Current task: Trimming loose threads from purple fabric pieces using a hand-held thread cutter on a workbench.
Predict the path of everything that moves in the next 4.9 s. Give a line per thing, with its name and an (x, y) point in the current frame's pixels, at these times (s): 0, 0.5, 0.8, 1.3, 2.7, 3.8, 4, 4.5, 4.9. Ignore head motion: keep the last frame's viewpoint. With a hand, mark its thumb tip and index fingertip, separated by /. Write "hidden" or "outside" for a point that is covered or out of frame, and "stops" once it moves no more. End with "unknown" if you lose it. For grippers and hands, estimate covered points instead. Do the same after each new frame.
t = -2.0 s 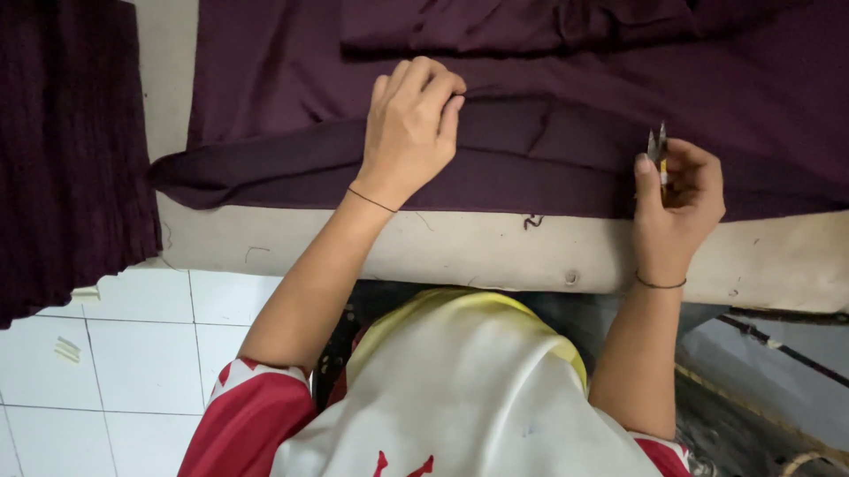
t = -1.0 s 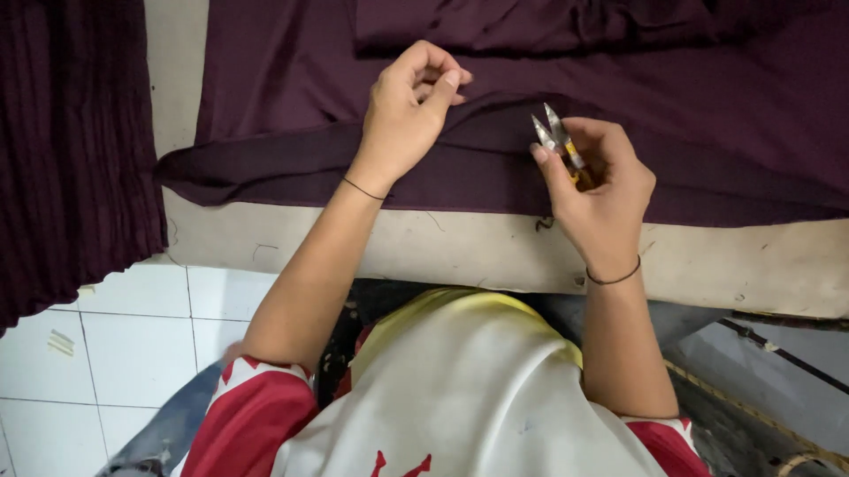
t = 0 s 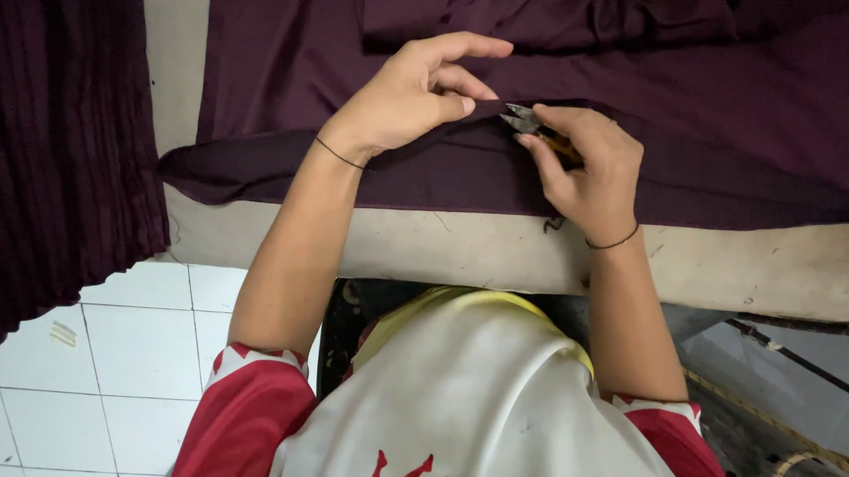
yellow-handled thread cutter: (541, 131) (539, 130) (542, 130) (719, 157) (674, 138) outside outside outside outside
large purple fabric garment: (541, 110) (542, 111) (543, 111) (635, 112) (545, 99) (519, 85) stops
left hand: (467, 109)/(509, 53) (474, 111)/(511, 58) (470, 109)/(511, 61) (510, 148)/(519, 143) (621, 148)/(635, 112) (653, 168)/(685, 121) (655, 167)/(688, 120) (743, 276)/(726, 247) (797, 245)/(786, 230)
right hand: (524, 133)/(538, 115) (519, 131)/(534, 112) (528, 127)/(535, 114) (704, 155)/(733, 143) (664, 141)/(672, 119) outside outside outside outside

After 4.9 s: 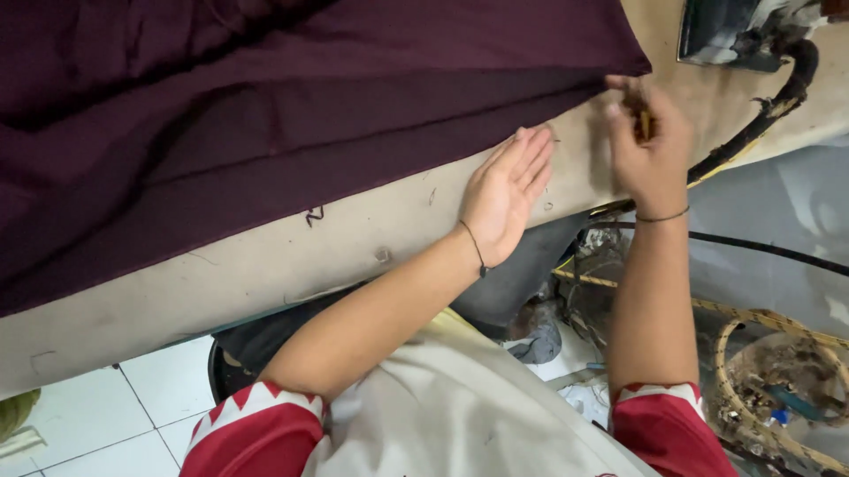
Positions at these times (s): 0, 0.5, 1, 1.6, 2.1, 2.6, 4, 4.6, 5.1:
yellow-handled thread cutter: (639, 114) (607, 103) (596, 106) (584, 117) (586, 120) (576, 124) (473, 155) (338, 224) (370, 227)
large purple fabric garment: (245, 95) (245, 95) (253, 103) (256, 102) (255, 104) (258, 104) (229, 128) (237, 124) (241, 126)
left hand: (521, 142)/(533, 130) (505, 132)/(522, 121) (517, 121)/(531, 134) (503, 125)/(538, 132) (496, 125)/(539, 138) (500, 129)/(524, 154) (220, 305)/(242, 280) (285, 233)/(302, 212) (283, 212)/(313, 215)
right hand: (612, 108)/(604, 85) (578, 101)/(575, 100) (582, 111)/(578, 95) (555, 125)/(570, 109) (555, 127)/(567, 113) (547, 134)/(562, 118) (455, 158)/(449, 112) (342, 218)/(303, 206) (340, 211)/(335, 214)

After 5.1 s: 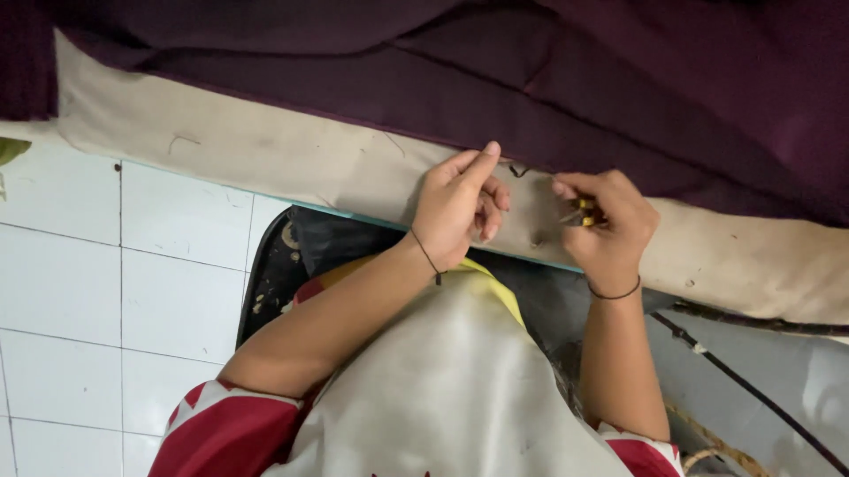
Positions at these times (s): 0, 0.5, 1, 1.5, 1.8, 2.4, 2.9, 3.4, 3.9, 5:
yellow-handled thread cutter: (581, 212) (566, 163) (563, 168) (553, 164) stops
right hand: (557, 180)/(556, 180) (550, 166)/(564, 121) (552, 167)/(564, 145) (549, 162)/(555, 146) (550, 162)/(556, 146) (541, 164)/(552, 146) (539, 161)/(550, 144) (546, 163)/(551, 150) stops

